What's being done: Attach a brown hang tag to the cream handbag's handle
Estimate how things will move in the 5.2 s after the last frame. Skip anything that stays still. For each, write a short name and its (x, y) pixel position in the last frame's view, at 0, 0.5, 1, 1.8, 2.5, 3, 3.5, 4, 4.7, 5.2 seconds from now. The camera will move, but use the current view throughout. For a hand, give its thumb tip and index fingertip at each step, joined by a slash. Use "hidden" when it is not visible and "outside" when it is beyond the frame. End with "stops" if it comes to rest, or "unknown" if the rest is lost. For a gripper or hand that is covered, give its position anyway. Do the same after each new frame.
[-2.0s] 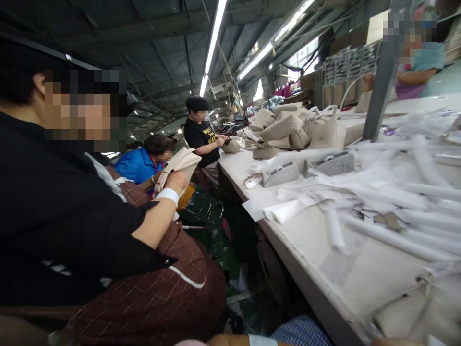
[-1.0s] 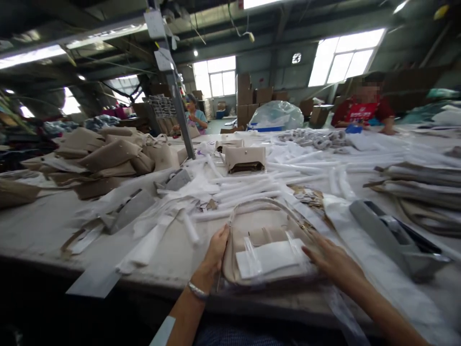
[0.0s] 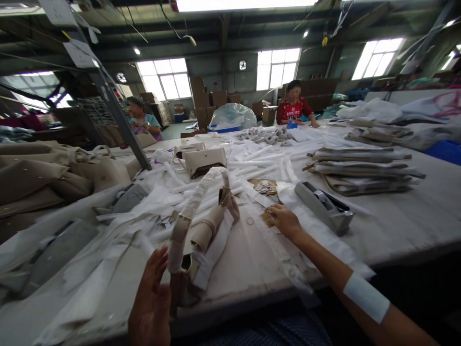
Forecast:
brown hang tag with string: (269, 218) (267, 220) (266, 200) (255, 218) (256, 235) (254, 244) (259, 249) (255, 254) (250, 263) (267, 264)
left hand: (166, 281)/(158, 254) (197, 307)/(199, 286) (236, 265)/(235, 249) (260, 202)/(259, 203) (245, 193)/(243, 196) (246, 194)/(244, 195) (238, 192)/(235, 193) (237, 190)/(234, 192) (236, 219)/(236, 218) (256, 267)/(252, 255)
right hand: (272, 214)/(264, 211) (267, 214)/(264, 218) (266, 191)/(264, 194) (261, 214)/(258, 197) (260, 224)/(258, 224) (255, 231)/(252, 210) (261, 218)/(257, 220) (269, 208)/(267, 197) (264, 247)/(256, 246) (261, 254)/(256, 244)

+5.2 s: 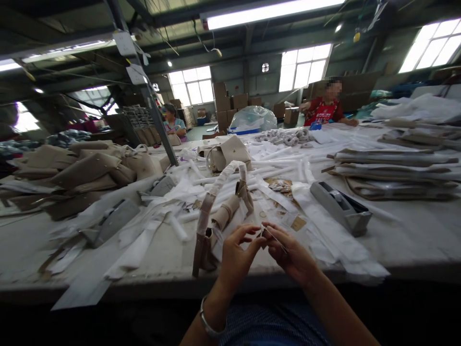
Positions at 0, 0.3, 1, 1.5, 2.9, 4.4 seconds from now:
brown hang tag with string: (272, 238) (272, 248) (274, 235) (260, 254) (272, 292) (214, 250)
left hand: (263, 238)/(261, 230) (262, 238)/(261, 238) (241, 229)/(242, 226) (256, 244)/(257, 251) (219, 242)/(222, 249) (181, 240)/(185, 232)
right hand: (268, 229)/(265, 225) (264, 234)/(261, 230) (265, 236)/(265, 235) (273, 234)/(275, 248) (251, 266)/(251, 272) (221, 246)/(215, 246)

